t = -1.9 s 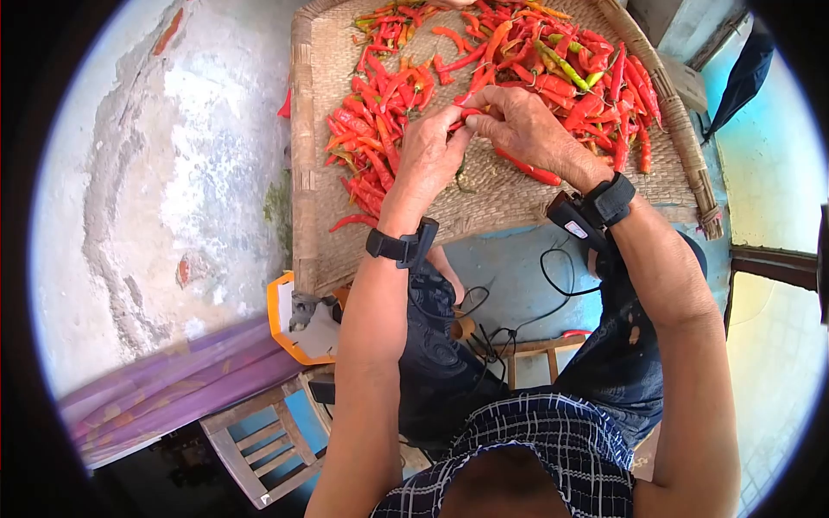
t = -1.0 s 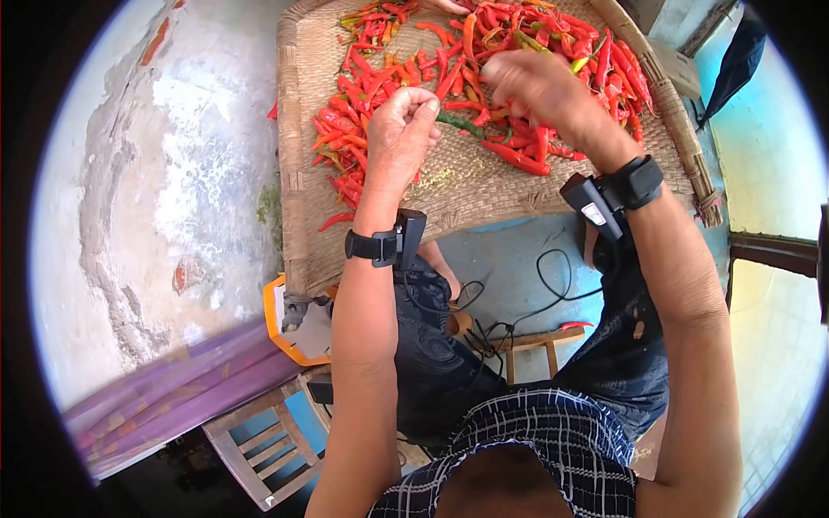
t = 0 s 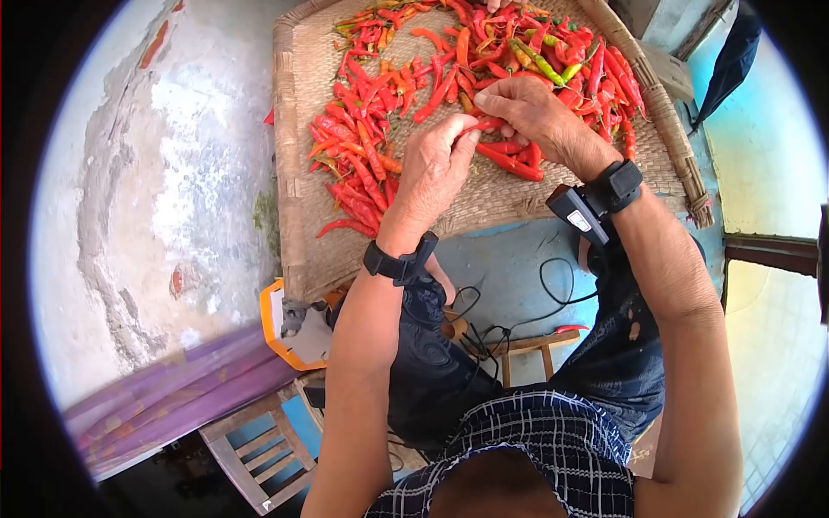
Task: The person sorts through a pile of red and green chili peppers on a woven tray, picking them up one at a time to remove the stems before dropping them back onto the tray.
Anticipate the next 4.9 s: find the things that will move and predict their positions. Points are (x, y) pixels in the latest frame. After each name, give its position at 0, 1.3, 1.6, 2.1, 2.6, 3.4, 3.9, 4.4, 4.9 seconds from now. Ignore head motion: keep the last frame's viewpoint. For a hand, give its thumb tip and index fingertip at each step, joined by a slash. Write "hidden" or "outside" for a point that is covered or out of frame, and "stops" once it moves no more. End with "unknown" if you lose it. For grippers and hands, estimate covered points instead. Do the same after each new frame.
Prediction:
long red chili: (435, 97) (435, 97) (440, 97) (438, 111) (511, 70) (403, 111) (467, 67) hidden hidden
orange-red chili: hidden hidden hidden hidden hidden hidden (362, 142) (436, 133) hidden
left hand: (474, 131)/(470, 122) (452, 123)/(444, 118) (442, 122)/(426, 102) (427, 129)/(426, 130) (483, 112)/(488, 96) (443, 129)/(460, 143) (377, 166)/(387, 148) (434, 145)/(436, 126) (408, 135)/(417, 120)
right hand: (475, 99)/(480, 115) (522, 37)/(518, 39) (561, 35)/outside (531, 81)/(525, 74) (481, 103)/(480, 109) (435, 122)/(443, 134) (492, 41)/(488, 58) (449, 134)/(458, 127) (531, 37)/(539, 21)

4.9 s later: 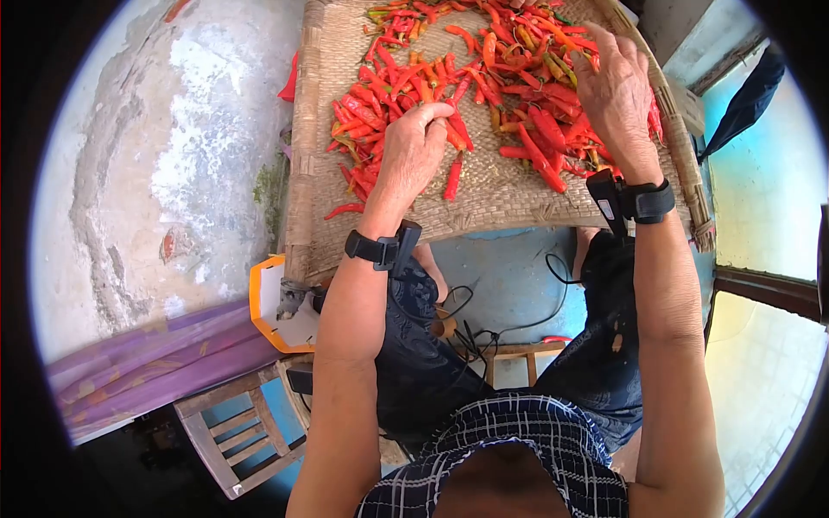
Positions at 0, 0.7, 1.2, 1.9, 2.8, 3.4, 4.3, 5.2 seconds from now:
red chili: (459, 129) (456, 115) (489, 130) hidden hidden hidden hidden hidden
thin curved red chili: hidden hidden hidden (460, 112) (491, 113) hidden hidden hidden
short red chili: (453, 179) (453, 179) (453, 179) hidden hidden (461, 157) (516, 63) hidden
orange-red chili: hidden hidden hidden hidden hidden (466, 165) (439, 127) hidden
left hand: (437, 125)/(447, 112) (478, 159)/(475, 137) (472, 116)/(478, 117) (486, 144)/(484, 134) (502, 129)/(490, 107) (464, 176)/(444, 158) (453, 117)/(456, 111) (378, 154)/(355, 140)
right hand: (572, 53)/(582, 40) (594, 53)/(598, 57) (494, 137)/(492, 124) (605, 39)/(628, 23) (498, 112)/(511, 113) (585, 45)/(606, 32) (503, 85)/(507, 98) (590, 27)/(579, 44)

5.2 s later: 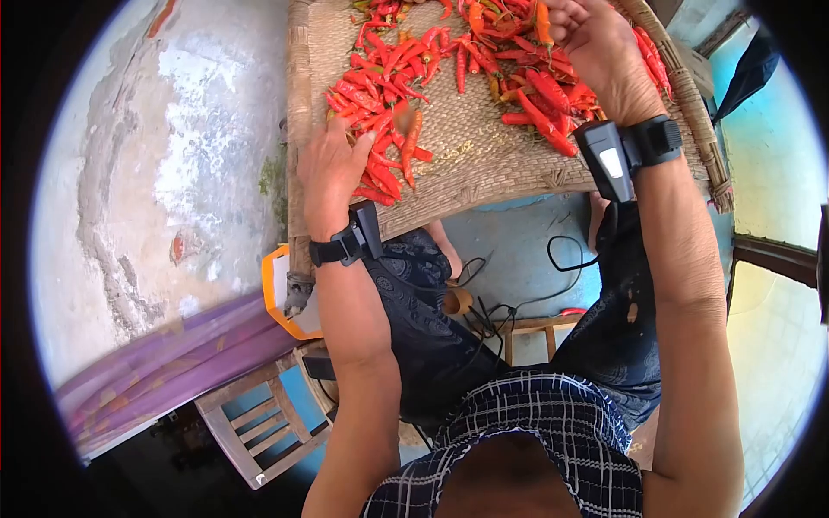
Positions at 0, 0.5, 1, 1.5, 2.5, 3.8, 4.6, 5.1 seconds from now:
plump red chili: hidden (430, 133) (436, 108) hidden hidden hidden hidden hidden
yellow-green chili: hidden hidden hidden (413, 107) (499, 33) (649, 28) stops
tapered red chili: hidden hidden hidden hidden hidden (411, 114) (426, 110) (469, 94)
slender red chili: hidden hidden hidden hidden hidden hidden (406, 124) (394, 102)
left hand: (371, 132)/(346, 121) (440, 140)/(429, 122) (428, 89)/(423, 77) (464, 136)/(444, 115) (444, 117)/(433, 116) (404, 98)/(408, 94) (388, 96)/(396, 86) (373, 91)/(377, 92)
right hand: outside (457, 87)/(465, 91) (440, 133)/(459, 132) (542, 0)/(522, 11) outside/(519, 12) (469, 101)/(465, 89) (451, 135)/(459, 127) (492, 110)/(495, 112)

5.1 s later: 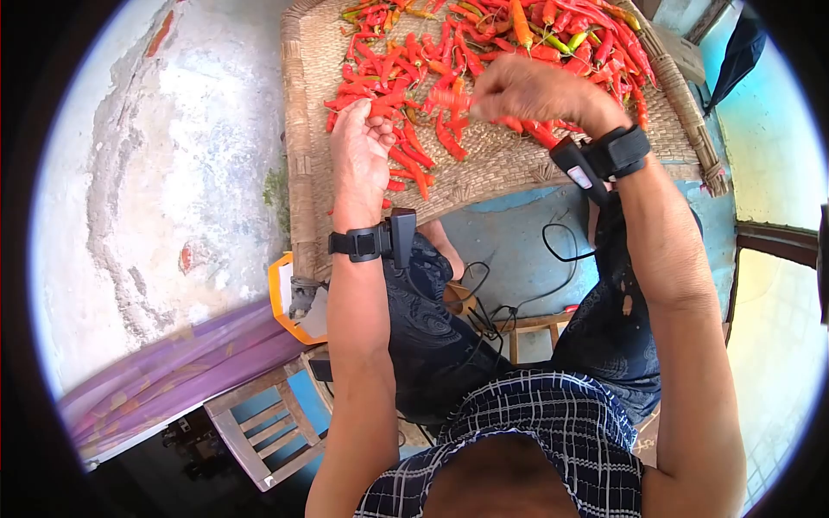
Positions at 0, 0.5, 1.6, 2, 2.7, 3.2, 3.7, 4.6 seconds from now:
slender red chili: (382, 111) (444, 109) hidden hidden hidden hidden hidden hidden
red chili: hidden hidden (455, 96) (465, 8) hidden hidden hidden hidden
long orange-red chili: hidden hidden (468, 129) (467, 126) (463, 111) (502, 11) hidden hidden
short red chili: hidden hidden hidden (454, 160) (454, 160) (454, 160) (463, 142) (467, 139)
left hand: (361, 102)/(366, 103) (429, 99)/(430, 95) (447, 144)/(441, 135) (444, 139)/(437, 135) (457, 120)/(461, 123) (443, 138)/(447, 127) (445, 150)/(448, 140) (454, 149)/(457, 135)
right hand: (472, 112)/(476, 114) (446, 110)/(453, 107) (482, 100)/(488, 94) (490, 28)/(498, 31) (496, 108)/(482, 94) (529, 44)/(534, 37) (486, 93)/(492, 84) (490, 126)/(487, 110)

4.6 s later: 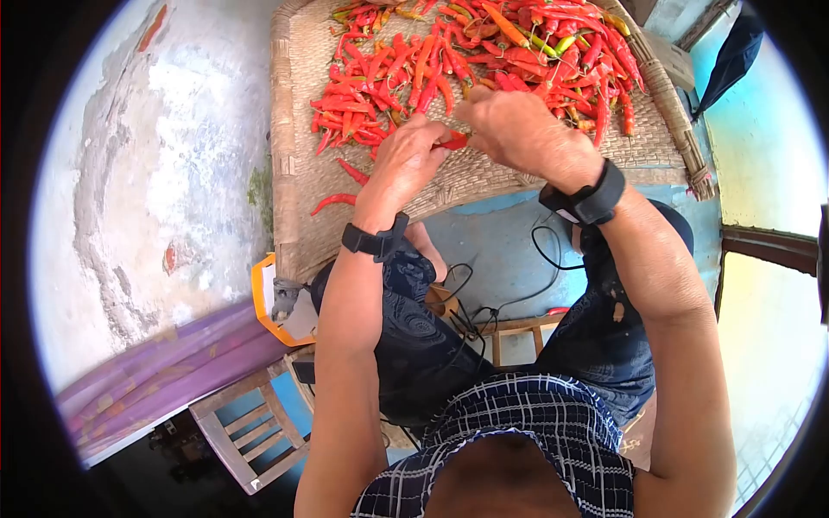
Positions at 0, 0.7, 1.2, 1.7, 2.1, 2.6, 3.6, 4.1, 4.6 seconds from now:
red chili: hidden (414, 159) (426, 120) (481, 21) hidden hidden hidden hidden hidden
pointed red chili: hidden hidden (406, 140) (399, 131) (428, 123) (476, 20) hidden hidden hidden
long red chili: hidden hidden (412, 134) (383, 129) (413, 125) (421, 122) hidden hidden hidden
curved red chili: (334, 199) (334, 199) (334, 199) (334, 199) (334, 199) (334, 199) (360, 199) (399, 168) (382, 90)
red chili: hidden hidden hidden hidden hidden hidden (373, 184) (380, 126) (414, 82)
left hand: (439, 151)/(442, 137) (400, 168)/(407, 148) (391, 111)/(398, 104) (374, 100)/(380, 104) (423, 107)/(426, 113) (413, 99)/(413, 101) (349, 193)/(357, 172) (394, 145)/(386, 142) (405, 104)/(401, 101)
right hand: (475, 128)/(472, 113) (498, 67)/(493, 52) (456, 125)/(431, 103) (478, 45)/(493, 37) (482, 46)/(494, 47) (503, 36)/(518, 41) (570, 3)/outside (449, 115)/(456, 106) (424, 116)/(435, 115)

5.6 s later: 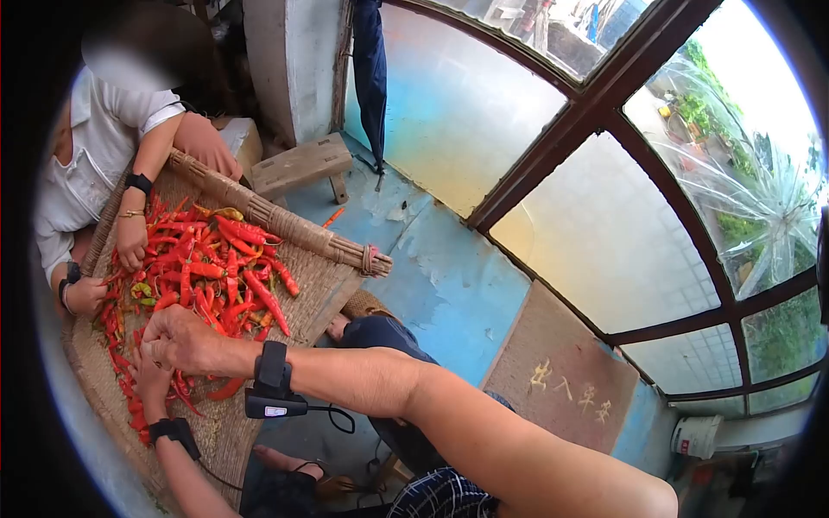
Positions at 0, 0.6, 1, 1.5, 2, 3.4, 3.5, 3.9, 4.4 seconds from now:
orange chili: hidden (170, 397) (154, 411) (142, 420) (159, 419) (147, 422) (152, 423) (145, 421) (141, 427)
orange-red chili: hidden hidden hidden hidden hidden hidden (164, 410) (164, 386) hidden
left hand: (176, 363)/(142, 340) (183, 419)/(162, 396) (177, 433)/(165, 424) (167, 428)/(157, 426) (168, 426)/(158, 418) (151, 420)/(145, 413) stops
right hand: (152, 346)/(154, 352) (159, 340)/(163, 349) (176, 388)/(172, 380) (191, 400)/(181, 392) (175, 390)/(176, 379) (172, 396)/(157, 385) (176, 404)/(159, 402) (174, 370)/(174, 364) (175, 415)/(174, 400)

